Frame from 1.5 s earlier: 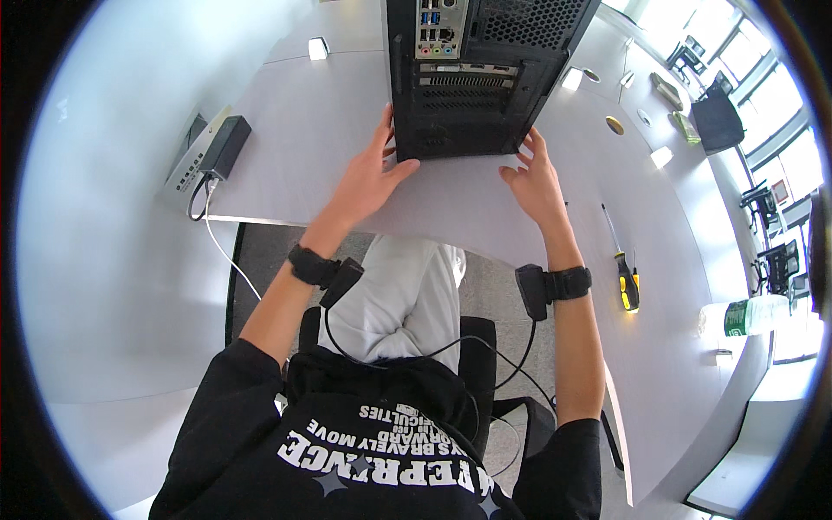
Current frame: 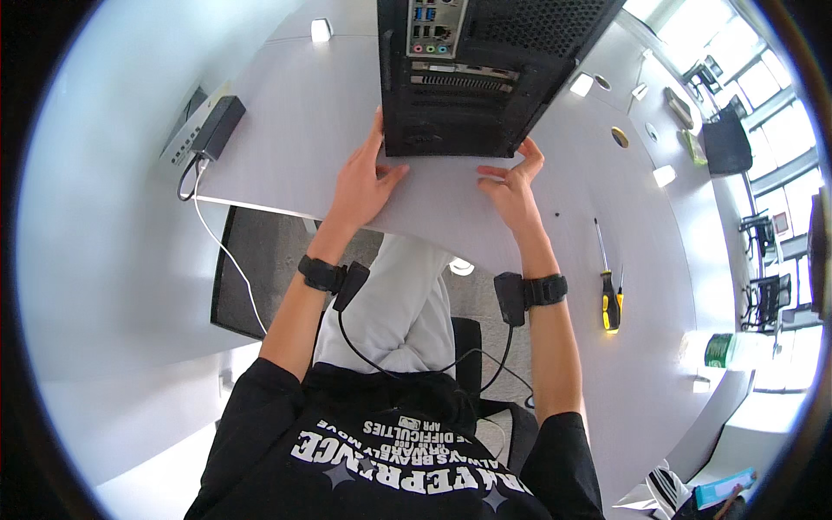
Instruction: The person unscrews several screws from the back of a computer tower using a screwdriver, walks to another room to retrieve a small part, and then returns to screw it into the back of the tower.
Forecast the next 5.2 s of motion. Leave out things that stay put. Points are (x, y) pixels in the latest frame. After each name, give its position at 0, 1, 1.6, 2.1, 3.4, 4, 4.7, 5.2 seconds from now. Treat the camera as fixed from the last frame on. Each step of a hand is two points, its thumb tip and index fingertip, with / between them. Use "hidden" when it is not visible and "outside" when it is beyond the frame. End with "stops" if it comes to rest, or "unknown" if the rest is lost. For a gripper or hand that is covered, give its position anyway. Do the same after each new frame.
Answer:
black and yellow screwdriver: (607, 282) (607, 282) (607, 282) (607, 282) (609, 278) (621, 272) (499, 196) (499, 197)
left hand: (403, 169)/(378, 107) (376, 148)/(366, 110) (369, 180)/(361, 125) (372, 183)/(361, 125) (385, 180)/(383, 121) (373, 182)/(370, 133) stops
right hand: (485, 179)/(520, 137) (484, 211)/(497, 157) (497, 235)/(498, 205) (496, 233)/(497, 205) (601, 289)/(621, 262) (613, 287)/(626, 284) (488, 233)/(497, 217) (490, 232)/(496, 220)

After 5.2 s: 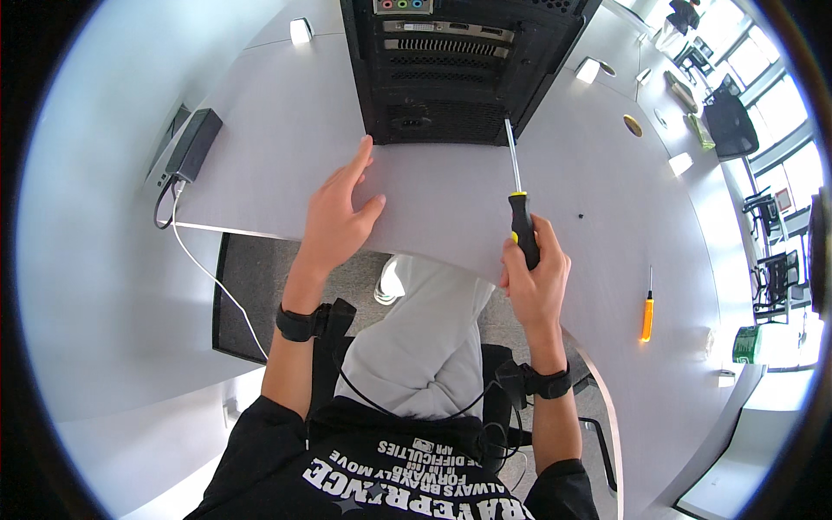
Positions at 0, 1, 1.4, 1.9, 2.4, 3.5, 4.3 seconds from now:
left hand: (377, 198)/(369, 139) (376, 198)/(369, 139) (374, 199)/(366, 141) (421, 212)/(408, 151) (504, 203)/(507, 248) (534, 198)/(557, 224) (531, 206)/(551, 208)
right hand: (512, 244)/(516, 229) (512, 247)/(518, 234) (541, 230)/(521, 218) (522, 231)/(524, 208) (515, 225)/(526, 202) (539, 268)/(559, 223) (536, 278)/(551, 241)

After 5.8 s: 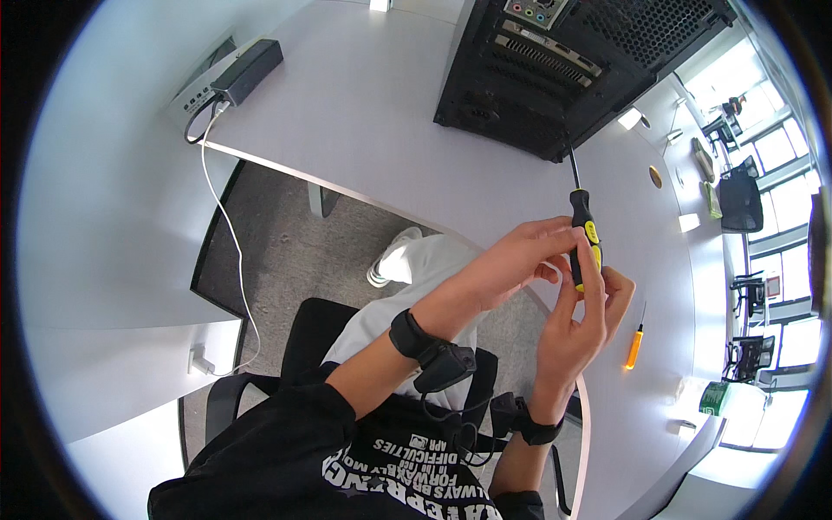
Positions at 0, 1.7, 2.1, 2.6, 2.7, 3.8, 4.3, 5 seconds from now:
black and yellow screwdriver: (580, 199) (571, 207) (574, 202) (570, 207) (568, 206) (570, 209) (575, 206) (565, 208)
left hand: (577, 234)/(590, 232) (560, 231)/(579, 228) (567, 235)/(580, 226) (564, 228)/(581, 224) (568, 228)/(581, 229) (561, 230)/(578, 224) (567, 234)/(561, 217) (573, 237)/(580, 235)
right hand: (573, 280)/(593, 243) (557, 276)/(587, 254) (553, 285)/(591, 252) (557, 286)/(570, 263) (554, 289)/(561, 262) (548, 295)/(582, 269) (568, 299)/(599, 262) (548, 299)/(570, 260)

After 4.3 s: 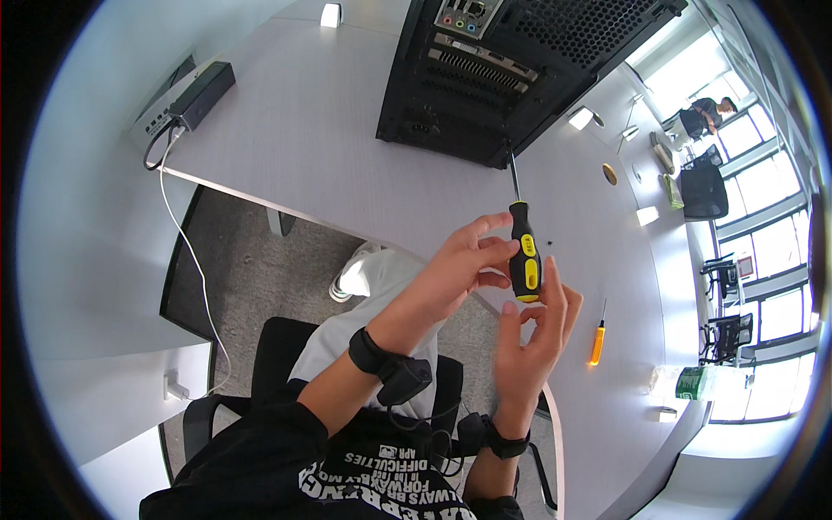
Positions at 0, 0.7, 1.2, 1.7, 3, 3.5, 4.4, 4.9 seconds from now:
black and yellow screwdriver: (519, 211) (509, 213) (515, 265) (500, 338) (450, 269) (448, 260) (406, 212) (410, 210)
small black screw: hidden hidden (569, 197) (592, 312) (556, 244) stops
left hand: (512, 238)/(508, 222) (517, 241)/(528, 237) (508, 298)/(524, 289) (467, 363)/(489, 350) (431, 302)/(448, 289) (436, 300)/(450, 285) (418, 228)/(433, 234) (429, 230)/(401, 198)
right hand: (517, 302)/(545, 263) (497, 304)/(515, 264) (544, 321)/(559, 295) (602, 301)/(589, 287) (560, 249)/(561, 241) (565, 253)/(569, 238) (406, 283)/(430, 241) (416, 275)/(433, 239)

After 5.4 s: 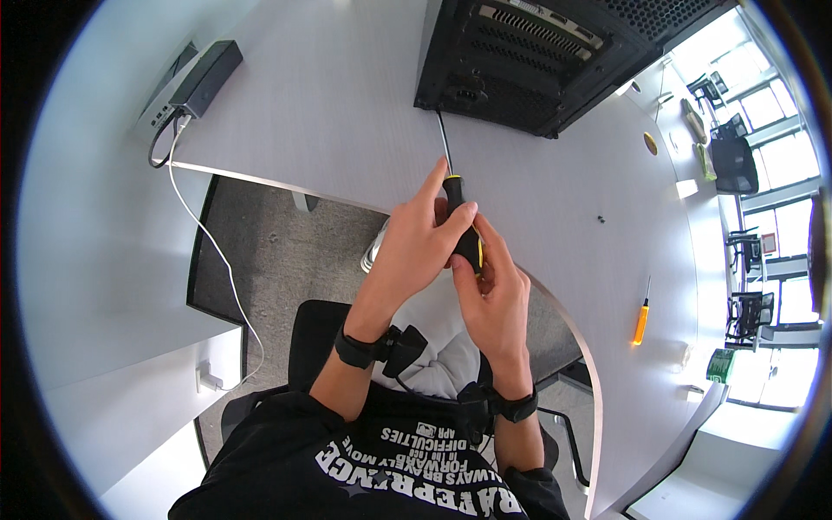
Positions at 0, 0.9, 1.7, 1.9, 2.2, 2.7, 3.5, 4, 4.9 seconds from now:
black and yellow screwdriver: (452, 185) (439, 185) (440, 182) (441, 178) (438, 173) (449, 179) (452, 178) (454, 183) (447, 182)
left hand: (470, 206)/(442, 164) (442, 205)/(426, 177) (436, 201)/(427, 174) (423, 192)/(433, 179) (422, 184)/(444, 181) (439, 196)/(453, 186) (445, 202)/(465, 216) (452, 209)/(457, 194) (442, 206)/(460, 198)
right hand: (459, 259)/(479, 216) (415, 256)/(451, 217) (427, 255)/(453, 216) (436, 248)/(438, 214) (425, 264)/(442, 201) (451, 269)/(444, 237) (471, 273)/(458, 240) (485, 273)/(491, 236) (455, 262)/(478, 237)

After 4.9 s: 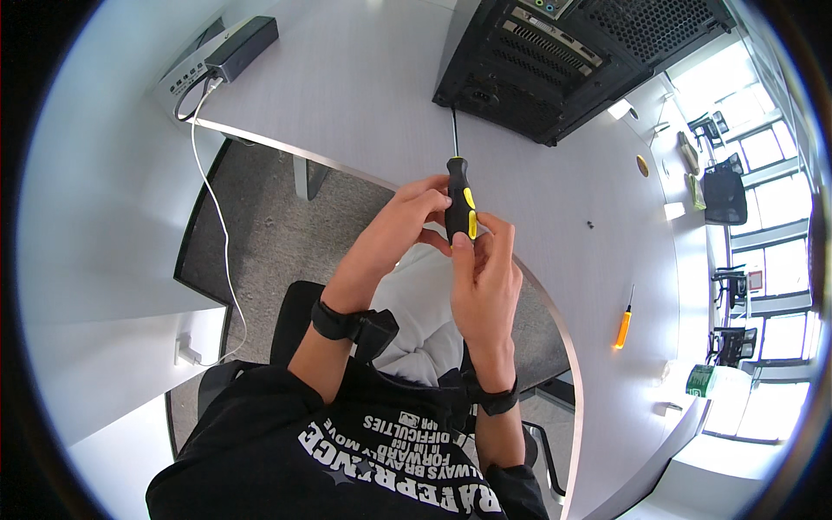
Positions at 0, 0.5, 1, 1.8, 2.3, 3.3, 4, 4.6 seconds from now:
left hand: (451, 186)/(466, 185) (458, 189)/(452, 175) (457, 194)/(463, 172) (450, 195)/(463, 184) (457, 209)/(461, 196) (453, 204)/(449, 190) (456, 204)/(453, 191) (458, 203)/(458, 201)
right hand: (458, 239)/(481, 219) (462, 265)/(439, 230) (455, 244)/(474, 220) (447, 244)/(477, 212) (444, 259)/(474, 227) (445, 245)/(463, 219) (446, 243)/(465, 217) (451, 242)/(467, 217)

